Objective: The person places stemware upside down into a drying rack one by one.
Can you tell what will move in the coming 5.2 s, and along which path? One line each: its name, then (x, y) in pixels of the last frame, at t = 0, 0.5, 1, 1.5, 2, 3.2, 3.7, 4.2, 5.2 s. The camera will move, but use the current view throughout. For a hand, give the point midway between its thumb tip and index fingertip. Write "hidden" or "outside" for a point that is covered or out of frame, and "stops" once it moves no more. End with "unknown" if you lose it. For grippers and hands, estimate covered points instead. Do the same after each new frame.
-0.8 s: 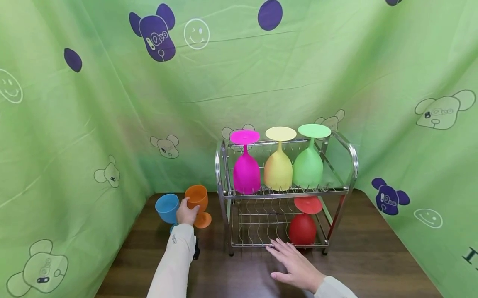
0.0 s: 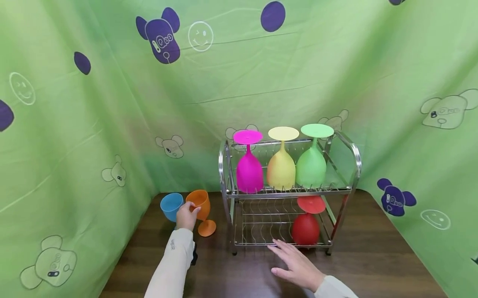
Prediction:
orange plastic goblet: (201, 209) (193, 213) (184, 216) (191, 225) (213, 232) (258, 234) (264, 230) (267, 233) (272, 232)
left hand: (211, 208) (193, 216) (175, 220) (177, 232) (198, 240) (248, 252) (253, 247) (238, 232) (236, 203)
right hand: (281, 257) (269, 252) (258, 262) (229, 272) (237, 253) (272, 227) (277, 227) (280, 231) (280, 231)

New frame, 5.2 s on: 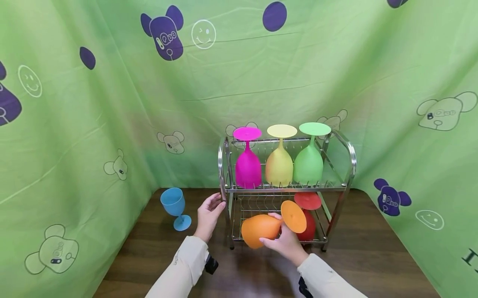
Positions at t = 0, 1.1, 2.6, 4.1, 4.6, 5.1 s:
right hand: (276, 227) (281, 221) (285, 225) (287, 221) stops

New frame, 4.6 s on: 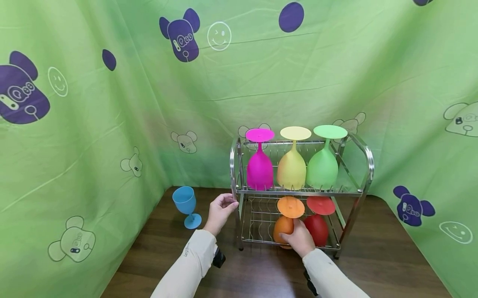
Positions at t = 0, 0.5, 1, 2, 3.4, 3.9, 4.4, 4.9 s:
left hand: (249, 200) (248, 200) (245, 201) (220, 211) (195, 205) (193, 203) (192, 204) (192, 197)
right hand: (298, 224) (299, 223) (299, 223) (291, 234) (273, 255) (279, 260) (280, 261) (277, 267)

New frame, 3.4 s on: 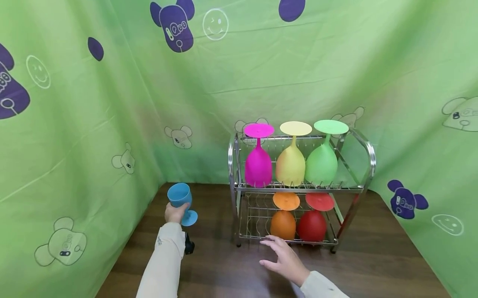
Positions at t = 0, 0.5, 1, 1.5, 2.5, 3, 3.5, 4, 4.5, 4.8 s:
blue plastic goblet: (181, 200) (182, 201) (181, 201) (182, 200) (183, 207) (183, 207) (195, 214) (220, 223) (257, 232) (264, 230)
left hand: (192, 203) (189, 201) (188, 201) (188, 195) (187, 206) (178, 211) (183, 221) (204, 229) (241, 236) (249, 235)
right hand: (272, 252) (278, 257) (279, 258) (276, 264) (267, 265) (254, 260) (249, 260) (250, 253) (273, 229) (278, 226)

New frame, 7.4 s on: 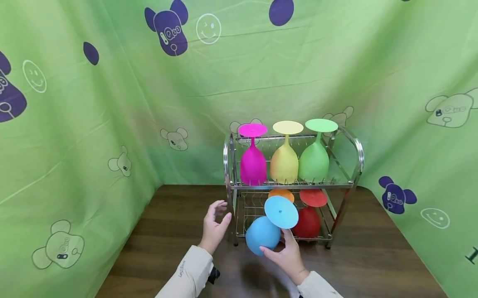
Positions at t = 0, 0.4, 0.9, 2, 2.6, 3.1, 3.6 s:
blue plastic goblet: (267, 229) (264, 228) (260, 219) (253, 215) stops
left hand: (240, 207) (241, 195) (245, 193) stops
right hand: (280, 232) (277, 229) (273, 220) (267, 215) stops

